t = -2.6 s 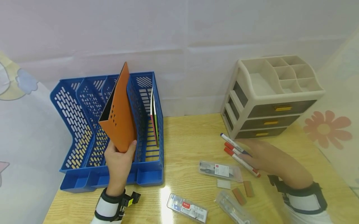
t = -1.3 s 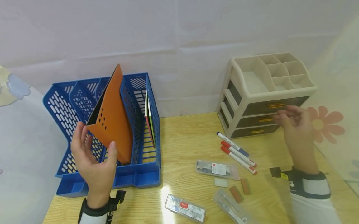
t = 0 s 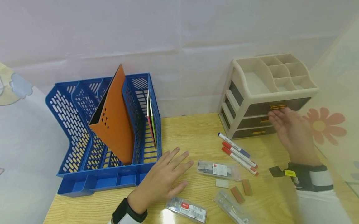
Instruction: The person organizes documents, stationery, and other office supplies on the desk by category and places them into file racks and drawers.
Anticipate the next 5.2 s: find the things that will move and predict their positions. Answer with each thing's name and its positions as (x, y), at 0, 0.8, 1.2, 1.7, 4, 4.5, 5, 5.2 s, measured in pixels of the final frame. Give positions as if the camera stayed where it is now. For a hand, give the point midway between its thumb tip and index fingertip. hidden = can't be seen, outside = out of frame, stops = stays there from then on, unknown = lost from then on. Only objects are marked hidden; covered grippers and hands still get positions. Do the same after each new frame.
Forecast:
translucent drawer with gold handle: (276, 106) (276, 107) (280, 111) (284, 115) (294, 124) stops
right hand: (289, 110) (290, 109) (296, 117) (303, 125) (296, 158) (258, 165) (250, 167) (249, 168)

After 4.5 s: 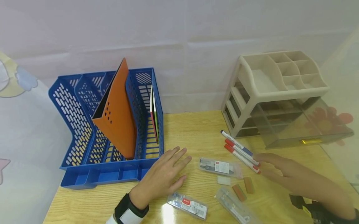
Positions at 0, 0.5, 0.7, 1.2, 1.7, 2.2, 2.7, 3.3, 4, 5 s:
red-capped marker: (242, 159) (242, 159) (242, 159) (242, 159) (236, 157) (220, 163) (215, 165) (216, 155) (222, 155) (291, 128)
left hand: (192, 168) (193, 169) (194, 169) (201, 162) (202, 159) (211, 166) (210, 168) (208, 161) (212, 167) (198, 164)
right hand: (262, 164) (253, 166) (251, 166) (252, 165) (251, 164) (233, 166) (229, 167) (231, 156) (222, 157) (291, 131)

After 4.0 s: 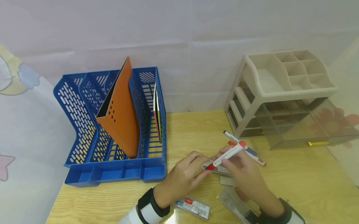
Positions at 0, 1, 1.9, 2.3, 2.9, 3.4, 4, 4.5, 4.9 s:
red-capped marker: (226, 156) (298, 129) (302, 127) (295, 124) (286, 120) (274, 124) (267, 126) stops
left hand: (215, 167) (201, 164) (197, 162) (197, 162) (195, 163) (193, 162) (193, 162) stops
right hand: (225, 158) (297, 132) (303, 117) unknown

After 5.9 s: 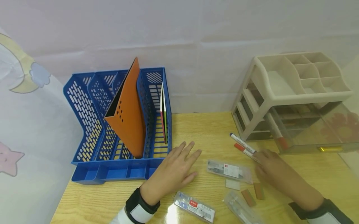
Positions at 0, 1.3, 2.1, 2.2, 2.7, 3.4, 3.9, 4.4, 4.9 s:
red-capped marker: (251, 156) (233, 158) (213, 166) (212, 165) (211, 158) (224, 160) (244, 160) (289, 151) (311, 146)
left hand: (204, 163) (208, 166) (208, 167) (207, 166) (207, 162) (215, 174) (212, 171) (213, 172) (210, 179)
right hand: (260, 163) (246, 164) (223, 168) (224, 167) (230, 157) (229, 157) (248, 156) (292, 146) (315, 134)

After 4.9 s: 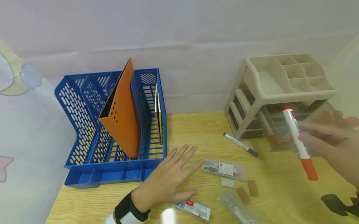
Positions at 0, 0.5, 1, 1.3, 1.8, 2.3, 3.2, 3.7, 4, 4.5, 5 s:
red-capped marker: (300, 142) (310, 130) (302, 125) (294, 122) (282, 124) (276, 124) stops
left hand: (205, 178) (200, 175) (199, 176) (200, 177) (199, 175) (200, 176) (197, 172) (197, 173) unknown
right hand: (303, 131) (308, 120) (300, 117) (291, 115) (283, 120) (280, 119) (290, 126) (253, 156) (241, 160) (241, 154) (245, 147)

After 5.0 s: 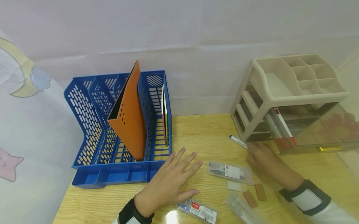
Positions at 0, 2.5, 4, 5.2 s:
blue-capped marker: (245, 146) hidden (292, 127) (292, 127)
left hand: (205, 178) (227, 200) (223, 183) (217, 177)

